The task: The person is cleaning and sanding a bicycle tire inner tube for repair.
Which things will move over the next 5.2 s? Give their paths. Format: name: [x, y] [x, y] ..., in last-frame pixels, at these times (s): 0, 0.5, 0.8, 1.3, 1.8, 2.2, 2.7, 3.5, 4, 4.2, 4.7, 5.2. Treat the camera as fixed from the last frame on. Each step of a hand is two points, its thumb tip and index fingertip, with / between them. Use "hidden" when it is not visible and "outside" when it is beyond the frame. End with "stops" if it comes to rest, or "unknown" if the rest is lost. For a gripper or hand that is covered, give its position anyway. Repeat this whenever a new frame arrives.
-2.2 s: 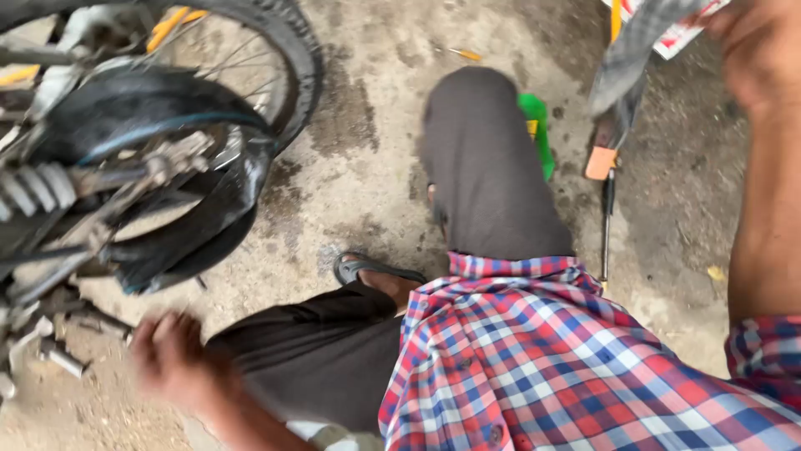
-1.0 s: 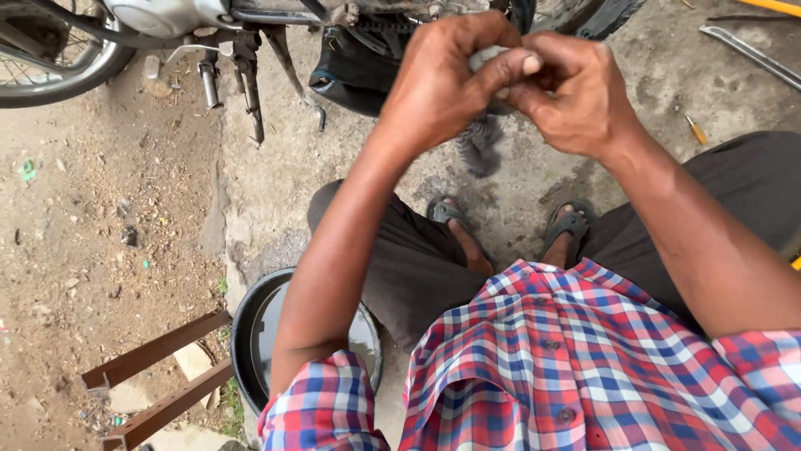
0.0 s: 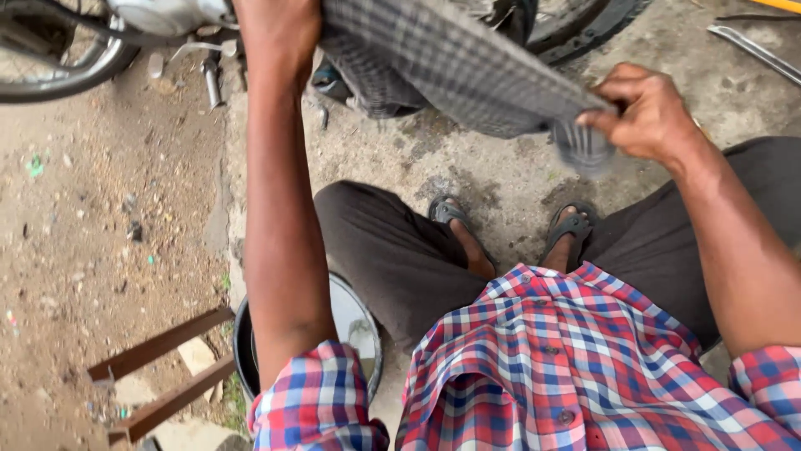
grey checked cloth: [444, 73] [399, 82] [393, 183] [379, 193] [387, 191] [399, 191] [385, 196] [346, 196] [371, 197] [365, 212] stops
black rubber inner tube: [513, 23] [513, 23] [513, 23] [513, 23] [513, 23] [513, 23] [513, 23] [513, 23] [513, 23] [513, 23] [416, 61] [353, 117]
right hand: [581, 112]/[588, 92] [571, 52]/[569, 42] [543, 192]/[541, 179] [395, 210]/[377, 173] [431, 165]/[404, 157] [464, 193]/[452, 177] [460, 184]/[453, 179] [393, 209]/[381, 167] [468, 226]/[454, 208] [514, 189]/[511, 170] [538, 195]/[535, 183] [420, 158]/[413, 96]

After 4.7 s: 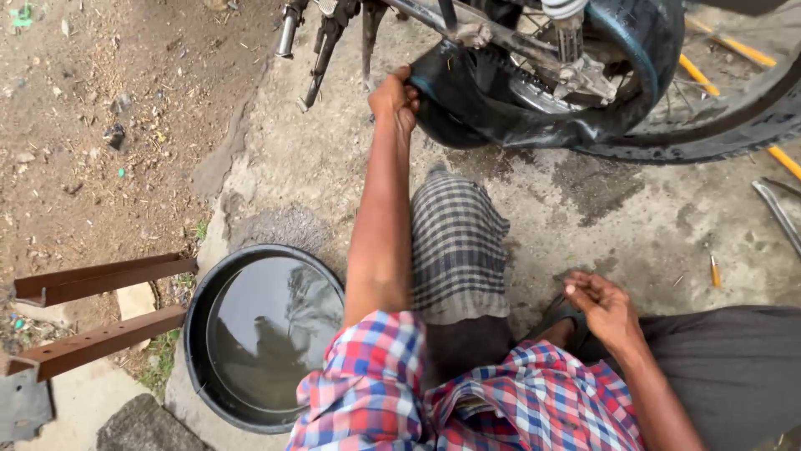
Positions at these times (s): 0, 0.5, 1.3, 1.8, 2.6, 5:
black rubber inner tube: [519, 119] [506, 206] [556, 235] [651, 259] [709, 282] [563, 258]
left hand: [405, 62]/[406, 73] [394, 165]/[398, 174] [537, 281]/[535, 289] [543, 311]/[548, 312] [625, 298]/[617, 278] [576, 317]/[569, 314]
right hand: [572, 287]/[570, 272] [495, 221]/[513, 159] [582, 240]/[538, 251] [749, 284]/[796, 250] outside [474, 118]/[462, 111]

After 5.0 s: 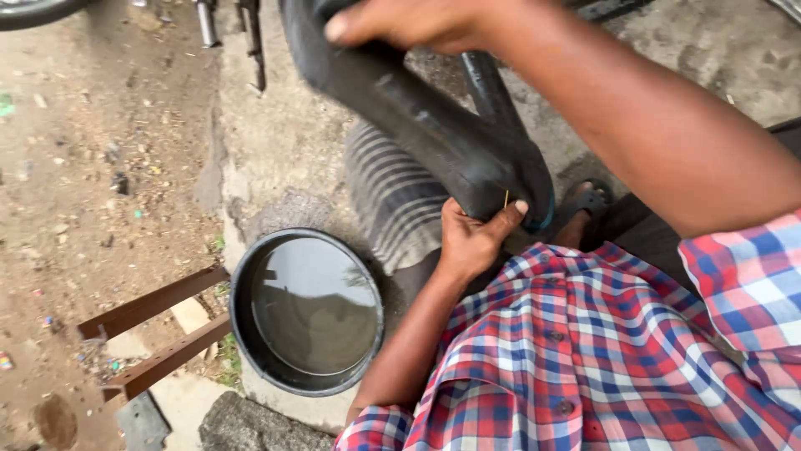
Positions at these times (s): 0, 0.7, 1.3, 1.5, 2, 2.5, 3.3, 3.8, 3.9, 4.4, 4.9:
grey checked cloth: [394, 198] [394, 198] [394, 198] [394, 198] [394, 198] [394, 198] [394, 198] [394, 198] [394, 198] [438, 190] [445, 218]
black rubber inner tube: [444, 138] [427, 91] [451, 125] [463, 121] [451, 142] [437, 134] [436, 139] [428, 131] [422, 124] [422, 139] [422, 139]
left hand: [521, 206]/[514, 206] [439, 124]/[428, 112] [377, 96]/[373, 55] [420, 94]/[436, 84] [394, 133]/[364, 148] [403, 130]/[395, 126] [400, 118]/[390, 127] [388, 118]/[382, 116] [366, 120]/[357, 113] [458, 236]/[443, 205] [432, 257]/[432, 246]
right hand: [333, 30]/[331, 31] [505, 139]/[516, 113] [528, 108]/[525, 90] [533, 104]/[536, 87] [540, 103]/[540, 100] [487, 110]/[486, 99] [477, 102]/[485, 105] [493, 113]/[496, 92] [518, 150]/[521, 136] [568, 192]/[563, 178] [605, 288]/[589, 259]

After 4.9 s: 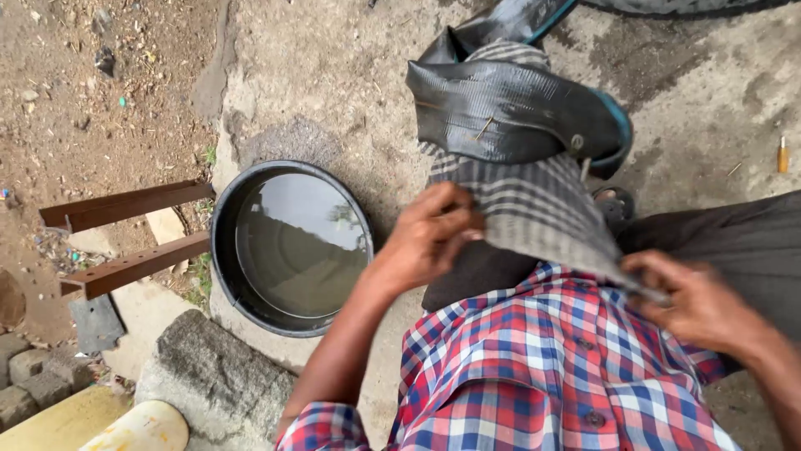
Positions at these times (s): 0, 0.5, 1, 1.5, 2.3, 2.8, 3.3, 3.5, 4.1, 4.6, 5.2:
grey checked cloth: [526, 207] [475, 188] [544, 186] [504, 172] [503, 173] [503, 180] [484, 165] [474, 161] [484, 157] [482, 163] [454, 167]
black rubber inner tube: [507, 113] [498, 97] [464, 72] [538, 96] [506, 100] [514, 103] [482, 101] [486, 101] [498, 102] [512, 95] [516, 86]
left hand: [476, 239]/[481, 228] [622, 186]/[609, 106] [603, 66]/[605, 46] [585, 70]/[589, 30] [543, 38]/[546, 19] [546, 51]/[526, 36] [551, 39]/[534, 32] [559, 36]/[543, 29] [566, 34]/[544, 30] [560, 34]/[534, 27] [559, 40]/[532, 23]
right hand: [629, 307]/[620, 275] [710, 252]/[713, 246] [665, 319]/[655, 293] [526, 150]/[531, 114] [588, 158]/[592, 156] [627, 339]/[599, 319] [540, 87]/[541, 60] [531, 97]/[514, 61] [561, 79]/[527, 56] [591, 132]/[558, 126] [511, 142]/[481, 125]

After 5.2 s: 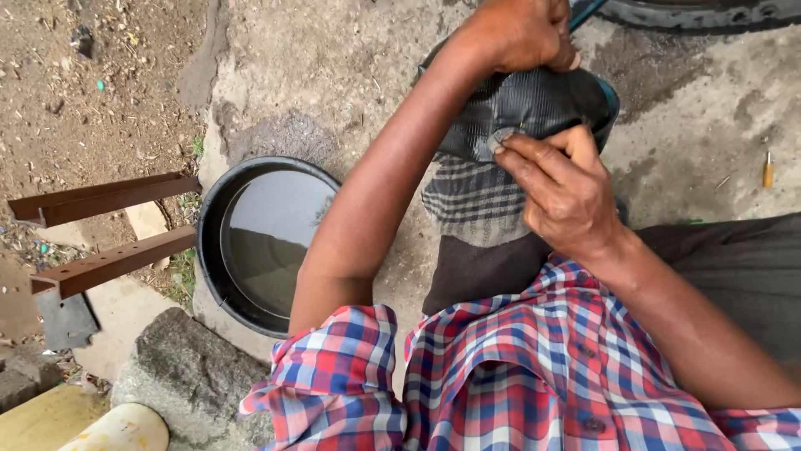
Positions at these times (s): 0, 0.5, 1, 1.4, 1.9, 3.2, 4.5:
grey checked cloth: [478, 200] [493, 198] [470, 197] [498, 201] [501, 201] [465, 207] [512, 203]
black rubber inner tube: [526, 106] [497, 121] [522, 108] [502, 118] [506, 116] [517, 109] [522, 116]
left hand: [572, 65]/[546, 46] [571, 66]/[551, 52] [571, 68]/[551, 50] [570, 64]/[548, 51] [565, 66]/[542, 50] [537, 71]/[528, 56] [530, 59]/[512, 56]
right hand: [527, 169]/[499, 151] [570, 109]/[546, 87] [522, 191]/[492, 161] [579, 126]/[552, 103] [596, 136]/[577, 132] [510, 184]/[488, 154] [631, 173]/[597, 156]

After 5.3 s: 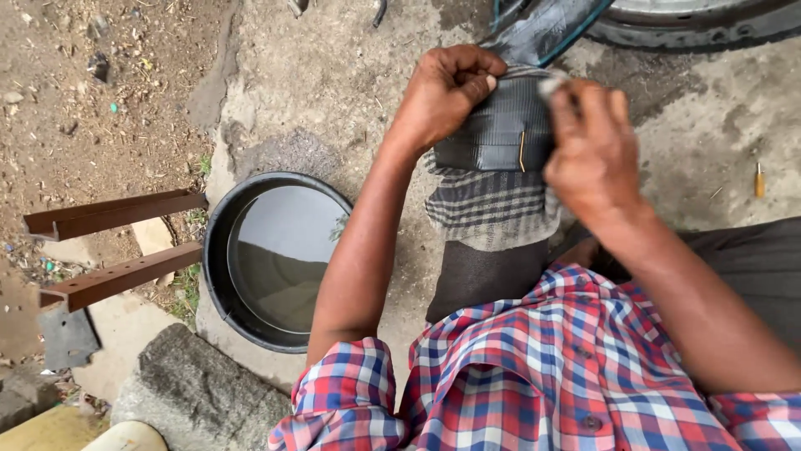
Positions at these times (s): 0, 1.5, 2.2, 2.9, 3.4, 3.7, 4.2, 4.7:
grey checked cloth: [492, 207] [489, 201] [484, 198] [468, 202] [483, 198] [491, 203] [494, 205] [529, 200]
black rubber inner tube: [501, 128] [535, 112] [531, 111] [533, 100] [521, 120] [503, 127] [494, 130] [546, 106]
left hand: [492, 80]/[498, 69] [532, 75]/[517, 66] [525, 73]/[506, 79] [533, 79]/[524, 71] [535, 78]/[520, 71] [536, 72]/[522, 69] [533, 70]/[517, 72] [539, 132]/[518, 84]
right hand: [580, 129]/[560, 91] [553, 181]/[528, 148] [539, 175]/[523, 143] [509, 165]/[493, 120] [549, 223]/[514, 201] [566, 149]/[539, 122] [568, 138]/[535, 99] [624, 194]/[616, 169]

